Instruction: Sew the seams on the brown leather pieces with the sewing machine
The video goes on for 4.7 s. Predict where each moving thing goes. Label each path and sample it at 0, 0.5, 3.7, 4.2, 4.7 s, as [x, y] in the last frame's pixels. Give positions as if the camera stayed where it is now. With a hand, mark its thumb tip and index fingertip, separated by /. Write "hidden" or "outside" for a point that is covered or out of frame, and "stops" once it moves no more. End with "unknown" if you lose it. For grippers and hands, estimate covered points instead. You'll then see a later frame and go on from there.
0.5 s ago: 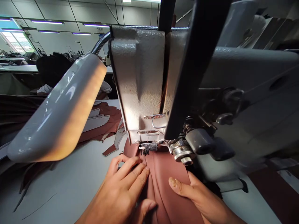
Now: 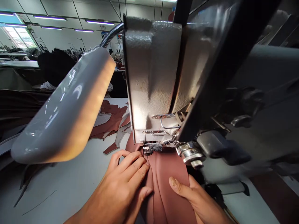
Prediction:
brown leather piece: [164, 182] [160, 179] [165, 170] [163, 163] [162, 162]
left hand: [146, 181]/[155, 170] [139, 198]/[145, 168] [141, 175]/[147, 166] [139, 164]/[145, 155] [149, 168]/[146, 160]
right hand: [171, 176]/[166, 171] [165, 174]/[162, 167] [167, 152]/[177, 156] unknown

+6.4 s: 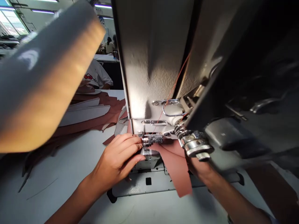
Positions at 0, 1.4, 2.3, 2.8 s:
brown leather piece: [164, 151] [133, 132] stops
left hand: [142, 156]/[143, 151] [141, 159]/[141, 148] [140, 158]/[139, 145] [140, 159]/[139, 145]
right hand: [176, 144]/[168, 154] [154, 159]/[143, 157] [156, 160]/[145, 155] [159, 161]/[149, 158]

